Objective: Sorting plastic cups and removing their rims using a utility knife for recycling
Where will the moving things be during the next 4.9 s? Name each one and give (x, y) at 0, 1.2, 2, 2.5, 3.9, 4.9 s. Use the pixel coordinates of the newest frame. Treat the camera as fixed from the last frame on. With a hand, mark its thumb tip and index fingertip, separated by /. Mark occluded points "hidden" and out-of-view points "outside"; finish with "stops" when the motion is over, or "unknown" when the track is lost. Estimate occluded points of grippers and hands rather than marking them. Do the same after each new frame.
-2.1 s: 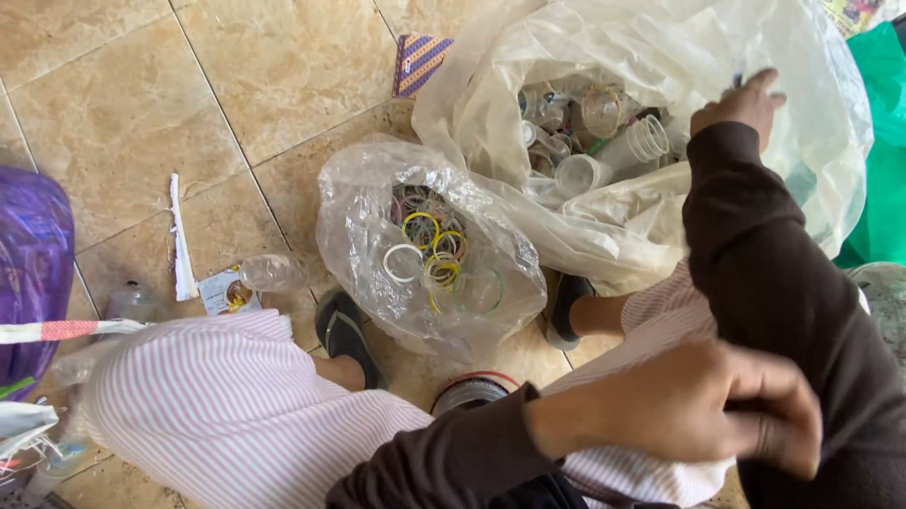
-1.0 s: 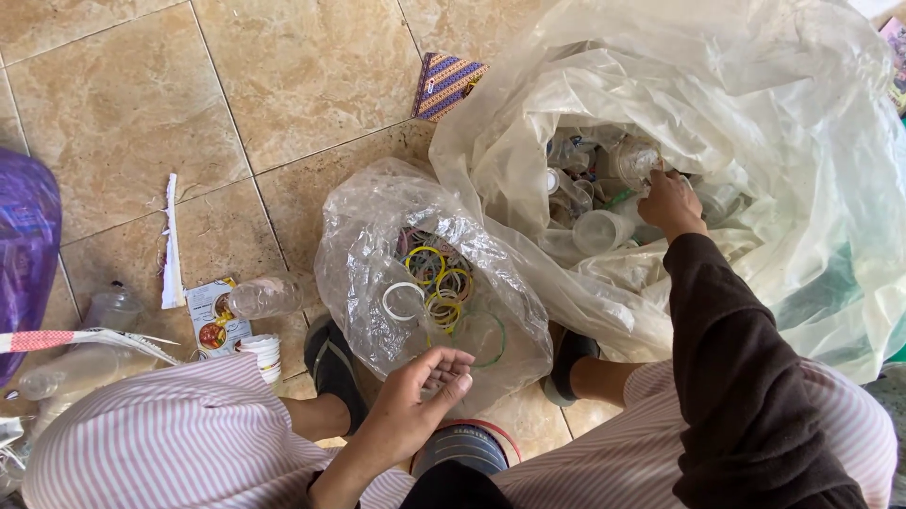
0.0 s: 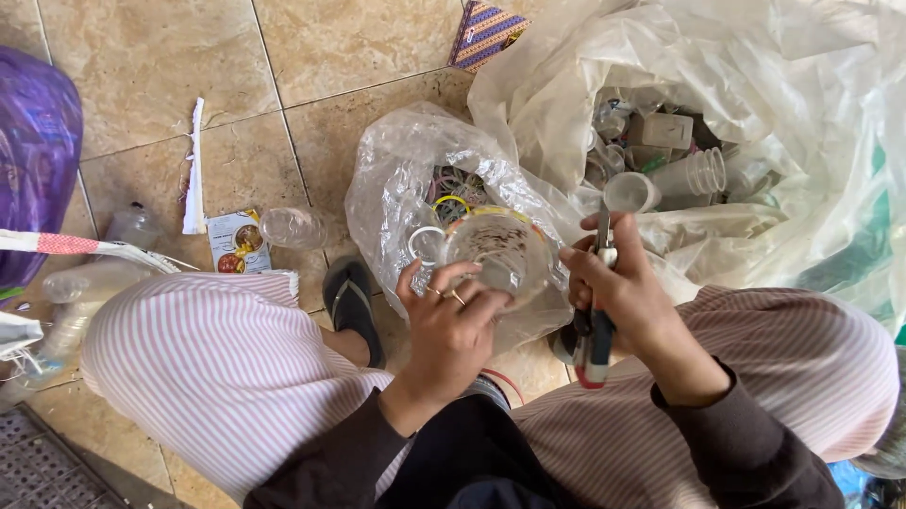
clear plastic cup with colorful rim and brown residue: (495, 260) (459, 234) (466, 246) (480, 244) (480, 322) (488, 348)
utility knife with red-tipped handle: (599, 300) (518, 279) (524, 256) (543, 249) (554, 314) (550, 316)
left hand: (507, 295)/(508, 302) (476, 264)/(484, 268) (482, 276)/(490, 281) (500, 273)/(454, 237) (465, 377)/(476, 272) (463, 382)/(485, 298)
right hand: (569, 255)/(585, 222) (510, 286)/(522, 280) (512, 261)/(526, 237) (536, 248)/(524, 199) (571, 330)/(538, 284) (563, 330)/(516, 271)

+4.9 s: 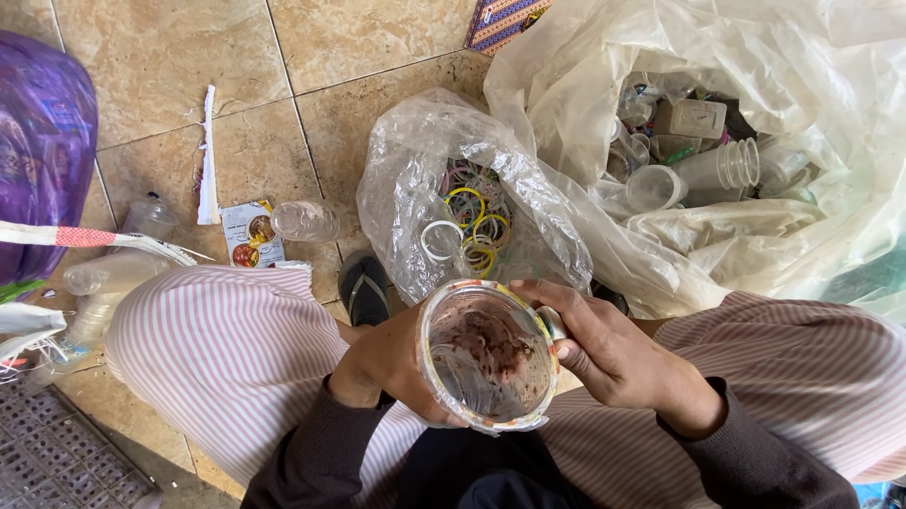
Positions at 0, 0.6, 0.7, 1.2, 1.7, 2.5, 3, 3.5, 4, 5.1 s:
clear plastic cup with colorful rim and brown residue: (487, 355) (490, 365) (490, 369) (487, 379) (486, 310) (467, 305) (470, 322) (472, 332) (471, 338) (474, 345)
utility knife with red-tipped handle: (552, 324) (553, 325) (552, 328) (550, 334) (563, 296) (555, 321) (554, 326) stops
left hand: (461, 387)/(488, 301) (453, 383)/(487, 311) (453, 380)/(487, 311) (450, 375)/(490, 318) (439, 354)/(481, 269) (457, 385)/(468, 266) (449, 401)/(477, 283) (450, 411)/(487, 293) (447, 417)/(489, 295) (444, 421)/(493, 302)
right hand: (565, 340)/(519, 276) (573, 348)/(530, 294) (573, 350)/(530, 299) (575, 350)/(534, 310) (565, 317)/(549, 272) (549, 341)/(535, 276) (548, 349)/(540, 295) (552, 350)/(533, 287) (550, 351)/(535, 295) (552, 355)/(530, 290)

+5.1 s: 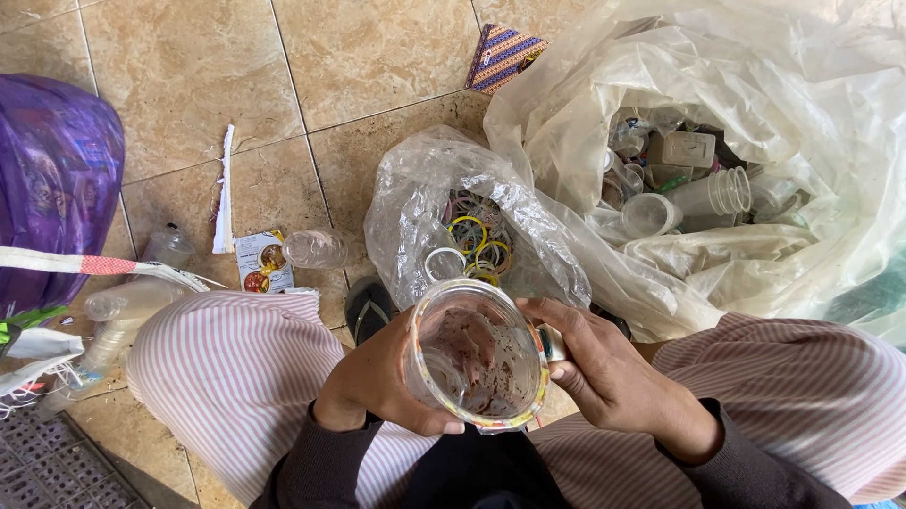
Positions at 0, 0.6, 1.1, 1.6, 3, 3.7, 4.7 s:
clear plastic cup with colorful rim and brown residue: (474, 356) (476, 363) (475, 370) (478, 371) (470, 363) (467, 406) (470, 317)
utility knife with red-tipped handle: (551, 344) (549, 346) (549, 346) (550, 349) (544, 342) (542, 371) (543, 324)
left hand: (446, 429)/(492, 316) (444, 440)/(494, 326) (443, 444)/(503, 332) (441, 448)/(506, 330) (420, 450)/(496, 321) (372, 388)/(483, 322) (478, 396)/(482, 294)
right hand: (550, 365)/(527, 304) (549, 370)/(531, 314) (550, 370)/(531, 315) (548, 372)/(525, 314) (539, 363)/(525, 320) (540, 394)/(514, 342) (540, 340)/(530, 283)

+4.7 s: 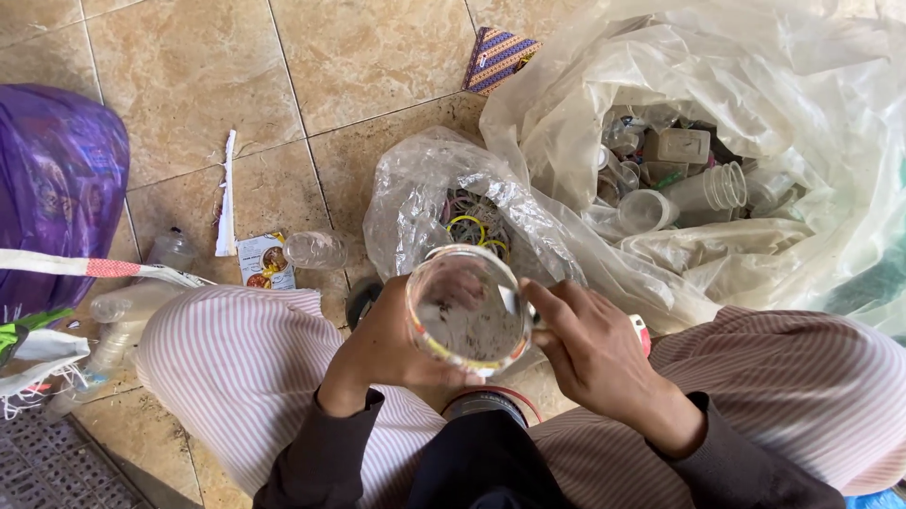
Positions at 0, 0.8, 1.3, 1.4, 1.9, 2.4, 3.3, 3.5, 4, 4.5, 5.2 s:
clear plastic cup with colorful rim and brown residue: (466, 311) (466, 347) (476, 366) (475, 372) (475, 387) (470, 398) (475, 420) (476, 426) (462, 388) (468, 389) (464, 410)
utility knife with red-tipped handle: (538, 317) (543, 347) (545, 349) (545, 346) (540, 352) (532, 359) (529, 365) (528, 371) (533, 354) (538, 357) (529, 365)
left hand: (475, 388)/(477, 289) (447, 414)/(491, 309) (449, 431)/(500, 323) (448, 436)/(503, 324) (445, 450)/(505, 355) (440, 450)/(501, 374) (427, 462)/(486, 406) (406, 459)/(472, 372) (455, 377)/(506, 342) (475, 351)/(493, 334) (481, 373)/(495, 358)
right hand: (534, 333)/(524, 277) (537, 368)/(523, 310) (538, 367)/(529, 326) (538, 368)/(528, 320) (537, 373)/(517, 326) (534, 381)/(513, 332) (532, 385)/(502, 341) (530, 391)/(502, 350) (537, 374)/(519, 329) (541, 377)/(512, 324) (536, 388)/(514, 347)

